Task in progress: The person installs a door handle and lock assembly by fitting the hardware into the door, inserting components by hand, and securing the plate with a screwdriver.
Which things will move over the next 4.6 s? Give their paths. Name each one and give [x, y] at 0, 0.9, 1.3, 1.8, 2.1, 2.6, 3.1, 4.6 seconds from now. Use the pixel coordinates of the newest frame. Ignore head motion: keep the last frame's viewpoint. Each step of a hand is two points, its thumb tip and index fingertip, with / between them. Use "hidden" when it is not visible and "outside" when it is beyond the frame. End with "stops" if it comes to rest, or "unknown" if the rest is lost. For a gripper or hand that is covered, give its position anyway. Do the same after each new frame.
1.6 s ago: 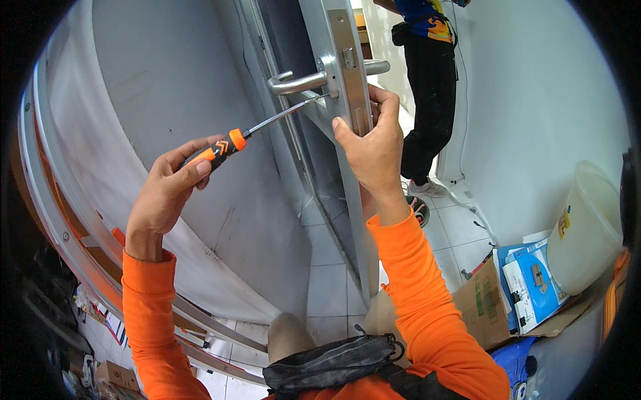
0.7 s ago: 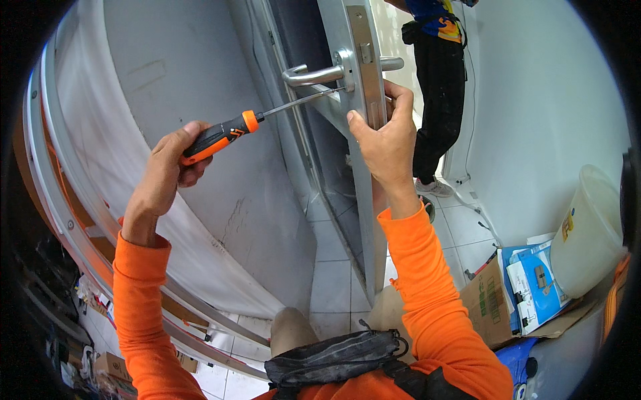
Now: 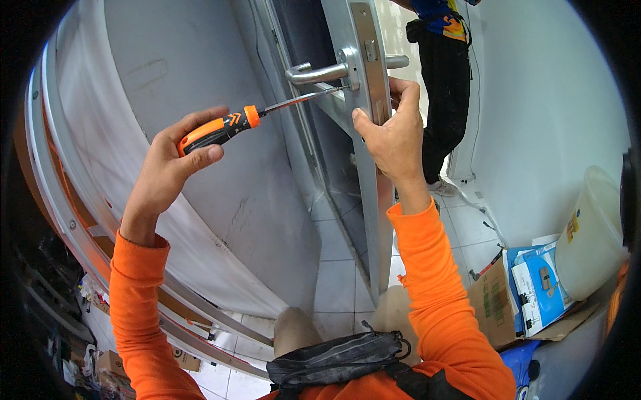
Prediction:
orange and black screwdriver: [243, 119] [249, 123] [250, 127] [252, 128] [242, 117] [249, 124] [246, 115] [231, 123]
left hand: [224, 139]/[223, 113] [220, 137]/[232, 128] [228, 138]/[235, 133] [232, 144]/[233, 136] [227, 141]/[226, 105] [241, 152]/[237, 125] [239, 138]/[233, 112] [213, 148]/[213, 130]

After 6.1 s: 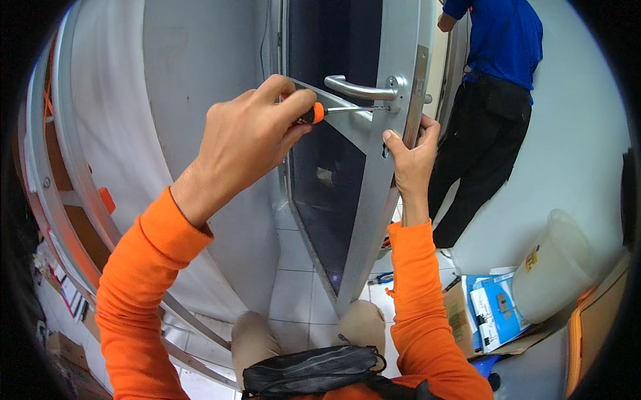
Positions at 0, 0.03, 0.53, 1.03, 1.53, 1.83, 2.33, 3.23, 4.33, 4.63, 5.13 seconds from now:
orange and black screwdriver: [314, 113] [312, 114] [304, 118] [297, 122] [295, 119] [301, 108] [285, 116] [281, 115] [282, 116] [285, 107] [289, 108]
left hand: [300, 124]/[308, 97] [303, 126]/[308, 97] [292, 131]/[296, 102] [283, 149]/[288, 117] [287, 118]/[279, 129] [275, 116]/[275, 104] [278, 132]/[275, 115] [262, 129]/[250, 134] [255, 143]/[241, 134] [254, 119]/[252, 89] [261, 117]/[258, 94]

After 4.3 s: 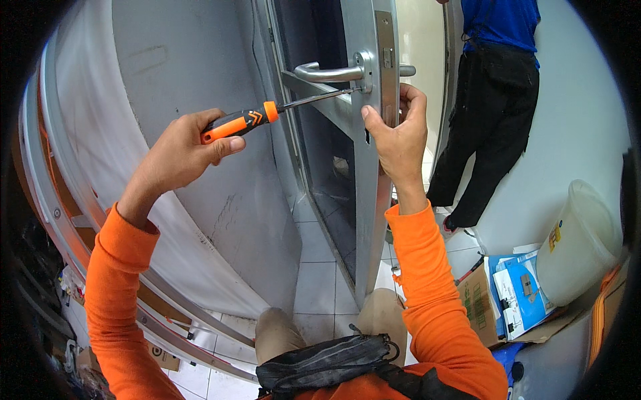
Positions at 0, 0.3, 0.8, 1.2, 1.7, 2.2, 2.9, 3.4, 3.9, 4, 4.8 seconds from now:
orange and black screwdriver: [264, 113] [262, 104] [264, 105] [264, 107] [267, 113] [263, 115] [260, 102] [261, 110] [263, 107] [261, 107] [278, 115]
left hand: [240, 144]/[229, 137] [228, 122]/[229, 93] [232, 119]/[235, 96] [221, 103]/[224, 124] [244, 141]/[228, 120] [231, 148]/[236, 105] [232, 116]/[234, 99] [236, 136]/[236, 115] [234, 129]/[237, 104] [236, 125]/[238, 107] [254, 140]/[243, 121]

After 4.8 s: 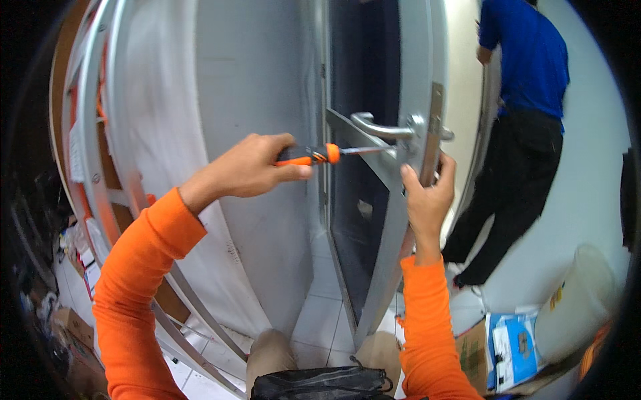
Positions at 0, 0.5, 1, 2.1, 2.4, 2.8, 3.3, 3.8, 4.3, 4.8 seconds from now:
orange and black screwdriver: [327, 154] [321, 145] [319, 148] [318, 153] [321, 148] [318, 150] [316, 155] [314, 149] [319, 146] [319, 153]
left hand: [303, 172]/[294, 152] [292, 170]/[299, 142] [293, 166]/[299, 138] [293, 159]/[297, 149] [289, 139]/[303, 137] [291, 150]/[295, 156] [296, 164]/[293, 162] [292, 159]/[294, 141] [293, 154]/[298, 137] [296, 173]/[297, 146]

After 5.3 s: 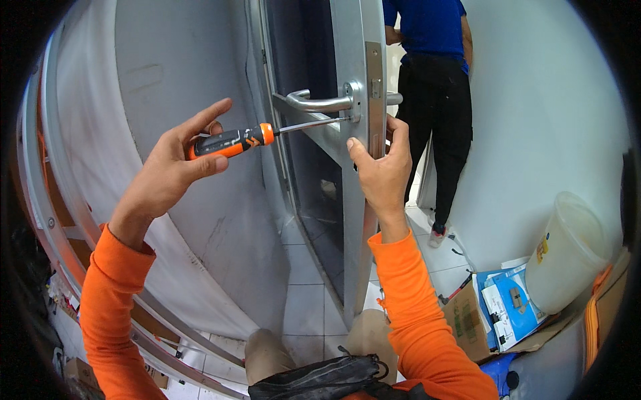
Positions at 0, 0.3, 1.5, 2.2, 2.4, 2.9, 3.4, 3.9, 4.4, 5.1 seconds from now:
left hand: [226, 141]/[232, 114] [227, 133]/[239, 140] [230, 162]/[240, 128] [232, 155]/[234, 120] [238, 156]/[230, 134] [242, 153]/[243, 144] [242, 168]/[241, 136] [228, 173]/[249, 118] [207, 146]/[220, 144] [212, 139]/[228, 154]
right hand: [355, 141]/[380, 118] [354, 139]/[379, 117] [353, 140]/[380, 117] [358, 138]/[385, 118] [354, 138]/[381, 118] [354, 141]/[379, 119] [352, 141]/[379, 119] [297, 165]/[293, 159] [260, 134]/[255, 132] [266, 140]/[257, 126]

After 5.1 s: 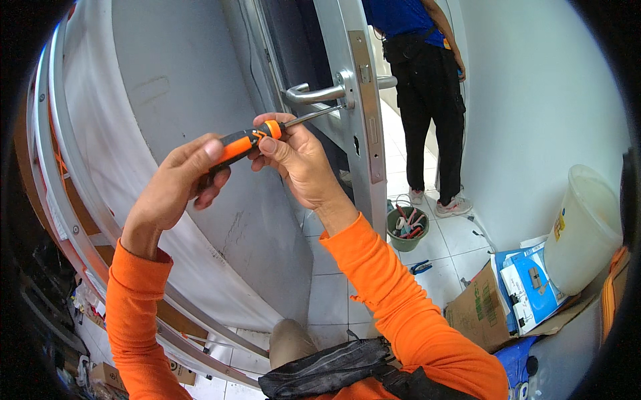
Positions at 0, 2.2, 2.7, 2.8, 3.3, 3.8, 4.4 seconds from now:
left hand: [216, 138]/[235, 151] [213, 136]/[227, 138] [238, 162]/[236, 142] [240, 158]/[233, 127] [242, 154]/[244, 129] [246, 157]/[235, 139] [248, 161]/[240, 132]
right hand: [266, 134]/[258, 122] [272, 127]/[258, 132] [275, 119]/[260, 127] [271, 122]/[258, 130] [354, 130]/[394, 103] [349, 131]/[376, 101] [349, 130]/[375, 102]

